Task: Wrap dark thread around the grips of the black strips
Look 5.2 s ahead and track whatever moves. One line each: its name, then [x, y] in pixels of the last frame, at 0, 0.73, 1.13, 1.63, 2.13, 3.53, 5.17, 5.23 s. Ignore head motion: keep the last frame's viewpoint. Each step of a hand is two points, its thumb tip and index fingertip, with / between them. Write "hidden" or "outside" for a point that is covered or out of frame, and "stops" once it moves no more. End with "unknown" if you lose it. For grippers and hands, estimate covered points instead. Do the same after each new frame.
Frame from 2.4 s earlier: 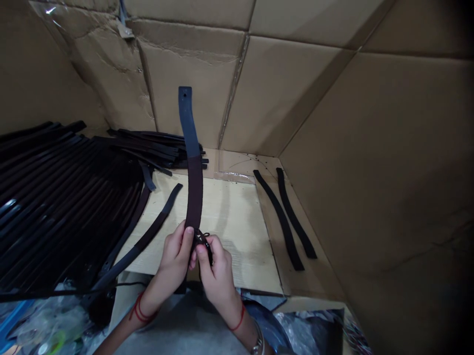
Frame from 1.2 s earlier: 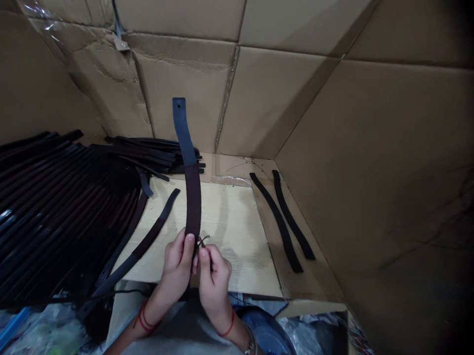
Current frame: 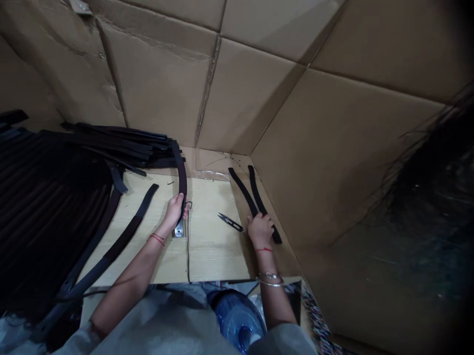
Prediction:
black strip with dark thread-wrapped grip: [183, 185] [160, 173] [146, 166] [151, 182] [162, 185] [167, 193] [120, 181] [124, 180]
curved black strip: [250, 201] [199, 203] [201, 204] [196, 204] stops
black thread snips: [232, 223] [232, 223] [232, 223] [226, 221] [196, 235] [196, 254] hidden [165, 253]
long dark thread: [188, 247] [183, 237] [180, 232] [181, 251] [176, 257] [158, 222] stops
right hand: [249, 216]/[254, 212] [196, 206]/[201, 203] [195, 206]/[202, 202] [225, 222]/[225, 221] [161, 237]/[170, 225] [159, 241]/[165, 249] unknown

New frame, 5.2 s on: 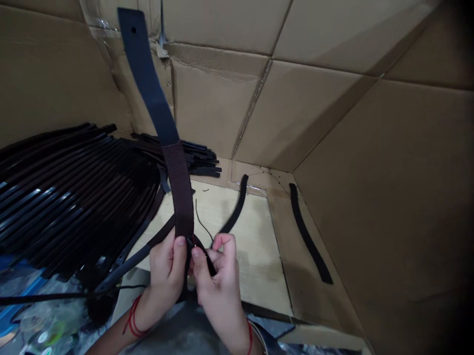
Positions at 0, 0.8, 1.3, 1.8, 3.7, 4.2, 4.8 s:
black strip with dark thread-wrapped grip: [180, 182] [197, 187] [206, 191] [185, 194] [171, 183] [241, 192] [207, 202]
black thread snips: [204, 254] [215, 258] [214, 255] [209, 257] hidden [238, 225] [229, 242]
left hand: [182, 238]/[188, 254] [193, 240]/[196, 261] [193, 242]/[201, 254] [186, 231]/[193, 234] [180, 232]/[190, 244] [207, 251]/[210, 273] [191, 239]/[202, 266]
right hand: [197, 248]/[208, 248] [205, 245]/[221, 251] [205, 242]/[218, 250] [210, 254]/[220, 255] unknown

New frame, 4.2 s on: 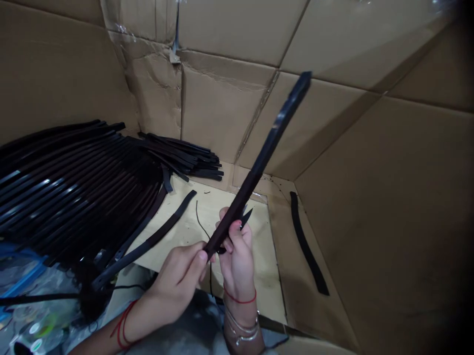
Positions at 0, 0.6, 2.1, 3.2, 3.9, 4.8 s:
black strip with dark thread-wrapped grip: [243, 195] [209, 202] [181, 208] [195, 217] [117, 202] hidden
black thread snips: [238, 227] [230, 241] [209, 260] [204, 248] [137, 172] hidden
long dark thread: [203, 229] [203, 229] [203, 229] [203, 229] [203, 229] [193, 252]
left hand: [206, 250]/[207, 271] [192, 237]/[201, 264] [176, 231]/[189, 259] [184, 234]/[186, 256] [80, 249]/[116, 247] [157, 271]/[160, 283]
right hand: [231, 216]/[225, 214] [230, 230]/[225, 221] [202, 248]/[208, 247] [183, 241]/[190, 253] [128, 172]/[131, 176] [229, 219]/[226, 225]

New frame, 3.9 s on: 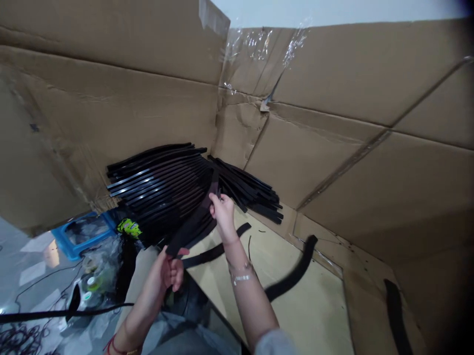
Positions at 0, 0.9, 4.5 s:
black thread snips: [220, 196] hidden outside
long dark thread: [250, 250] [258, 297] hidden
left hand: [173, 244]/[190, 254] [211, 296]/[207, 310] [251, 311]/[244, 316]
right hand: [209, 192]/[209, 196] [298, 280]/[289, 284] outside

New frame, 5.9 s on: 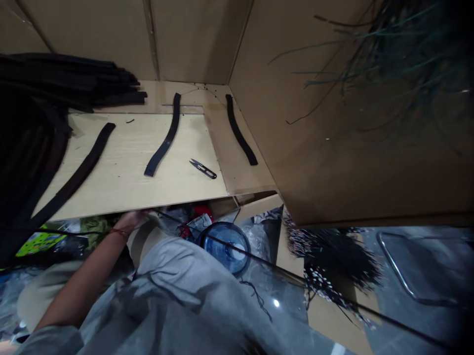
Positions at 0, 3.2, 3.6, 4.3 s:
long dark thread: hidden [203, 249] [220, 260] [140, 193]

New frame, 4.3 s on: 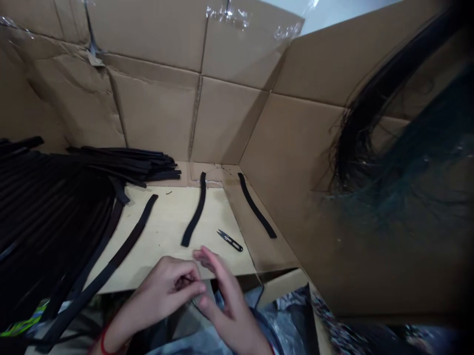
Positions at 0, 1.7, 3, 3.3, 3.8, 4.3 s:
curved black strip: [199, 210] [200, 210] [179, 229] [163, 231] [148, 201] [169, 229]
long dark thread: [199, 276] [222, 229] [220, 235] [217, 235] [222, 235] [212, 241]
left hand: [196, 280]/[191, 288] [198, 199]/[193, 198] [179, 237]/[179, 250] [161, 214]/[171, 228] [159, 198]/[162, 194] [194, 216]/[193, 204]
right hand: [201, 295]/[204, 252] [212, 193]/[210, 193] [209, 194]/[206, 195] [205, 198]/[202, 200] [216, 193]/[215, 197] [201, 199]/[200, 199]

